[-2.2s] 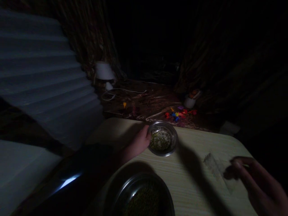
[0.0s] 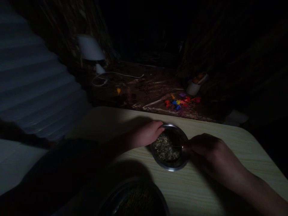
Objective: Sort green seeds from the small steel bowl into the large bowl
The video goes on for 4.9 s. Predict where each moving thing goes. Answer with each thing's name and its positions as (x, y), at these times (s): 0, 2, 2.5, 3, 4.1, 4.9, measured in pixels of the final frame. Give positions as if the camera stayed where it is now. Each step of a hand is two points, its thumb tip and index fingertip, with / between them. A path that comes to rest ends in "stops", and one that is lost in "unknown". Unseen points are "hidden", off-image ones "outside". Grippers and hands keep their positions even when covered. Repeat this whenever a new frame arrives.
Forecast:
small steel bowl: (170, 147) (170, 154) (170, 153) (169, 152) (176, 150) (179, 158)
small thin spoon: (182, 147) hidden hidden hidden (199, 141) hidden
left hand: (165, 129)/(162, 133) (164, 134)/(164, 137) (163, 133)/(165, 136) (161, 133)/(163, 136) (162, 134)/(163, 133) (167, 141)/(168, 140)
right hand: (187, 151)/(178, 149) (177, 143)/(170, 142) (180, 147)/(171, 146) (180, 147)/(172, 147) (205, 146)/(195, 138) (187, 152)/(179, 151)

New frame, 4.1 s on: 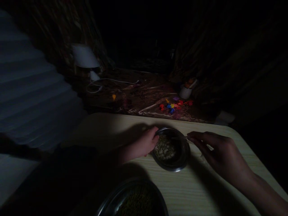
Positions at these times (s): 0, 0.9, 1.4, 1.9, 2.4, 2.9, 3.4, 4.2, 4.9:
small steel bowl: (171, 149) (174, 157) (172, 158) (172, 154) (169, 144) (167, 143) (168, 136) (170, 135) (171, 134)
small thin spoon: (189, 139) hidden hidden hidden hidden (178, 137) (189, 133) (185, 133) (185, 132)
left hand: (157, 135)/(158, 135) (162, 142)/(163, 141) (161, 142)/(162, 141) (159, 140)/(161, 138) (159, 135)/(160, 134) (157, 134)/(158, 134) (158, 127)/(158, 127) (161, 127)/(162, 124) (161, 127)/(162, 125)
right hand: (194, 142)/(186, 136) (180, 149)/(173, 150) (182, 151)/(173, 149) (180, 150)/(170, 149) (180, 146)/(173, 146) (181, 142)/(176, 141) (191, 134)/(186, 132) (190, 140)/(184, 136) (193, 138)/(186, 134)

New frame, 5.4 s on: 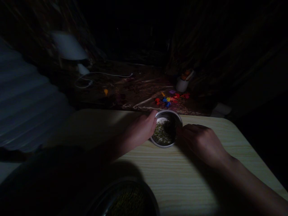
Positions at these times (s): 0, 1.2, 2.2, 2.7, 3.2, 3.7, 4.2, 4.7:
small steel bowl: (166, 128) (163, 126) (163, 127) (162, 126) (162, 127) (162, 126) (158, 125) (133, 134)
small thin spoon: hidden hidden (173, 132) (174, 132) (174, 135) (176, 137) (182, 142) (211, 149)
left hand: (156, 121)/(156, 119) (154, 117)/(155, 115) (154, 118)/(154, 115) (153, 118)/(154, 115) (153, 118)/(153, 116) (152, 118)/(153, 115) (147, 118)/(147, 117) (115, 128)/(118, 128)
right hand: (184, 136)/(176, 133) (176, 134)/(171, 134) (177, 134)/(173, 133) (178, 134)/(174, 134) (179, 136)/(174, 136) (181, 138)/(177, 140) (191, 144)/(184, 143) (212, 146)/(205, 141)

